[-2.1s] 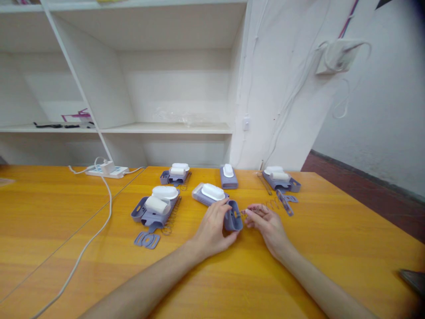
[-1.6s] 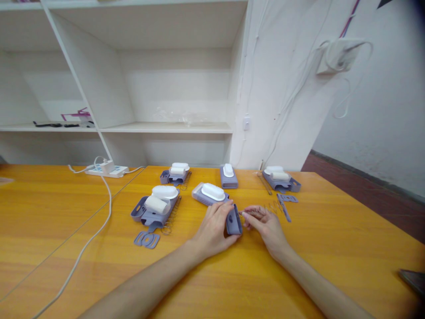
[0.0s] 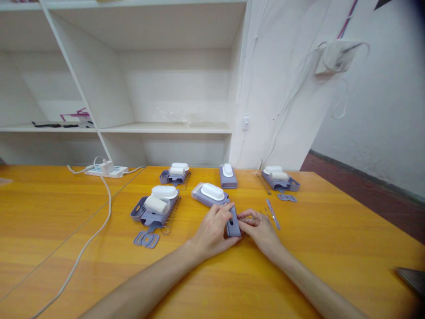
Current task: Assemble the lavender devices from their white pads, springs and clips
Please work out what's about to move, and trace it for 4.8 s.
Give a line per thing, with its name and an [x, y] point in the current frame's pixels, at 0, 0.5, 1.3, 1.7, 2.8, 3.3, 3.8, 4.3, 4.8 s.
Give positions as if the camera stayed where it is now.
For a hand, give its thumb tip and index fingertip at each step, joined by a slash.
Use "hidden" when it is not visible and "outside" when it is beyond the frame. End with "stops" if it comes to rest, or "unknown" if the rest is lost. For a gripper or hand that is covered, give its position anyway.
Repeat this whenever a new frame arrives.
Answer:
lavender end cap: [233, 222] [229, 219] [270, 211] [264, 214] [257, 215] [258, 213] [257, 213] [255, 216] [253, 212]
metal coil spring: [258, 217] [240, 196] [250, 205] [246, 209] hidden hidden hidden hidden hidden
flat lavender spring plate: [273, 214] [249, 182] [232, 201] [232, 205] hidden hidden hidden hidden hidden
lavender housing with white pad: [211, 195] [211, 195] [213, 198] [214, 201] [230, 217] [228, 214] [228, 215] [233, 216] [232, 213]
left hand: [238, 237]/[235, 218] [235, 228]/[227, 206] [225, 213]/[215, 192] [223, 214]/[210, 190] [235, 235]/[223, 199] [235, 232]/[223, 198] [234, 232]/[223, 198] [236, 234]/[227, 199] [235, 228]/[224, 195]
right hand: [236, 221]/[240, 218] [231, 228]/[231, 209] [274, 198]/[274, 199] [261, 200]/[261, 202] [253, 203]/[253, 200] [251, 206]/[252, 200] [249, 208]/[250, 200] [252, 207]/[251, 203] [252, 206]/[253, 197]

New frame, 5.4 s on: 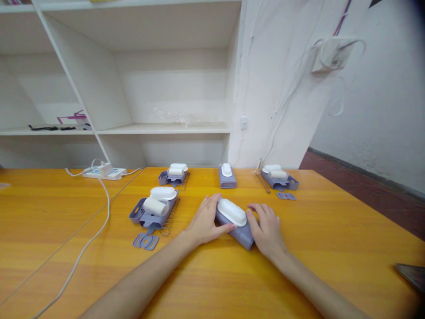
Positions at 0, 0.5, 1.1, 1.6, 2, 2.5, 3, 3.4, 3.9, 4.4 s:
lavender end cap: [248, 239] [274, 256] [303, 256] [345, 254] stops
lavender housing with white pad: [233, 220] [252, 229] [284, 229] [321, 229] stops
white oval brush pad: [271, 167] [271, 167] [271, 167] [271, 167] [271, 167] [264, 169] [266, 169] [267, 169] [237, 180] [194, 209]
left hand: [234, 230]/[224, 196] [232, 231]/[231, 203] stops
right hand: [249, 213]/[246, 209] [253, 221]/[242, 205] unknown

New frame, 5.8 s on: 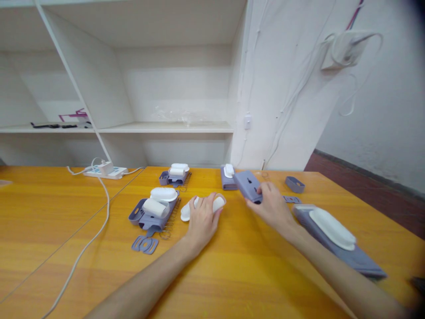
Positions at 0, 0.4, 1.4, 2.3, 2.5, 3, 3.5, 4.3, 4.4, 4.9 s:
white lint roller: [216, 204] [223, 210] [226, 241] [222, 243] [222, 243] [231, 253] [254, 243] [262, 225] [259, 224] [265, 215]
clear plastic cover: hidden hidden [240, 241] [269, 211] [270, 212] [277, 211] stops
lavender slotted housing: [248, 186] [240, 213] [242, 213] [242, 213] [242, 213] [242, 213] [243, 214] [233, 214] stops
left hand: [219, 209]/[218, 196] [223, 212]/[222, 201] [228, 209]/[231, 211] [223, 212]/[222, 210] [225, 211]/[223, 214] [222, 211]/[227, 212] [236, 223]/[244, 213] [234, 232]/[230, 217] [238, 231]/[226, 214] [236, 233]/[225, 204]
right hand: [251, 196]/[258, 192] [237, 229]/[244, 211] [234, 251]/[227, 226] [264, 211]/[269, 211] [263, 211]/[265, 207] [226, 268]/[223, 248] [252, 251]/[246, 238] [268, 211]/[257, 211] [267, 209]/[258, 206] [270, 209]/[271, 198]

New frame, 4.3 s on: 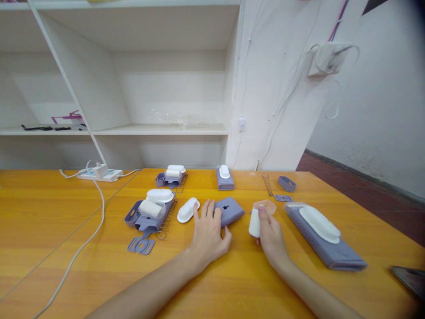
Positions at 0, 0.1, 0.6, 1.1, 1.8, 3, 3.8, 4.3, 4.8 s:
white lint roller: [255, 222] [252, 222] [258, 214] [252, 214] [249, 213] [240, 191] [246, 204] [255, 215] [254, 219]
clear plastic cover: [266, 207] [266, 207] [266, 207] [266, 207] [266, 207] [260, 209] [254, 207] [257, 215] [256, 219]
lavender slotted housing: [226, 213] [226, 214] [227, 213] [230, 216] [228, 213] [221, 202] [226, 209] [232, 217] [232, 218]
left hand: [228, 230]/[224, 216] [232, 229]/[221, 213] [230, 231]/[219, 203] [228, 231]/[224, 203] [224, 222]/[223, 203] [224, 216]/[209, 194] [227, 223]/[217, 196] [233, 234]/[225, 202] [231, 232]/[226, 203]
right hand: [260, 209]/[250, 210] [259, 207]/[252, 204] [262, 207]/[263, 197] [252, 207]/[250, 204] [241, 226]/[246, 199] [253, 209]/[268, 193] [253, 216]/[268, 192] [251, 220]/[258, 195] [245, 228]/[248, 199]

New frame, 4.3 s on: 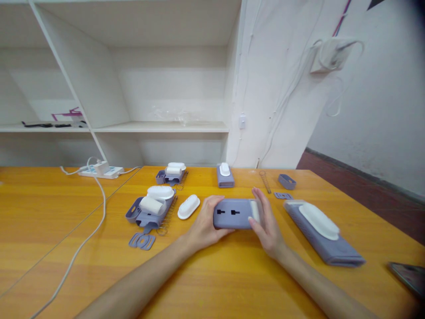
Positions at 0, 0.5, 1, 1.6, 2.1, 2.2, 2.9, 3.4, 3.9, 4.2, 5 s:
white oval brush pad: [189, 206] [189, 206] [189, 206] [184, 209] [220, 207] [222, 209] [215, 203] [210, 197] [221, 204] stops
clear plastic cover: [257, 212] [256, 216] [254, 215] hidden hidden hidden hidden hidden hidden [245, 217] hidden
left hand: [233, 230]/[225, 199] [231, 228]/[226, 200] [233, 231]/[228, 202] [206, 202]/[206, 196] [224, 215]/[220, 199] [226, 217]/[222, 202] [218, 210]/[217, 198] [209, 202]/[211, 196] [217, 213]/[227, 202] stops
right hand: [251, 217]/[258, 192] [244, 225]/[248, 196] [238, 221]/[240, 199] [242, 213]/[242, 203] [241, 217]/[239, 205] [239, 220]/[237, 207] [238, 221]/[234, 207] [238, 222]/[232, 209] [238, 222]/[231, 209] [238, 222]/[235, 202] [238, 222]/[232, 204]

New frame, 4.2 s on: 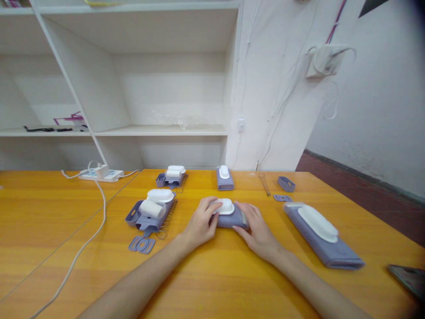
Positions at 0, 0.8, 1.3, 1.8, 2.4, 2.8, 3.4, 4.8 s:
white oval brush pad: [222, 206] [222, 207] [222, 207] [220, 207] [218, 202] [216, 202] [215, 202] [221, 206]
white lint roller: hidden hidden hidden hidden hidden hidden [241, 217] [240, 228]
clear plastic cover: [244, 220] hidden hidden hidden hidden [239, 216] [243, 217] [242, 230]
left hand: [218, 216]/[225, 205] [217, 214]/[224, 204] [218, 214]/[222, 204] [217, 214]/[218, 200] [215, 206]/[212, 198] [210, 200]/[209, 196] [208, 197]/[208, 198] [231, 229]/[217, 198]
right hand: [238, 225]/[235, 205] [237, 225]/[231, 207] [237, 225]/[231, 207] [237, 225]/[231, 207] [237, 227]/[231, 207] [236, 226]/[235, 205] [236, 225]/[236, 207] [234, 233]/[231, 208]

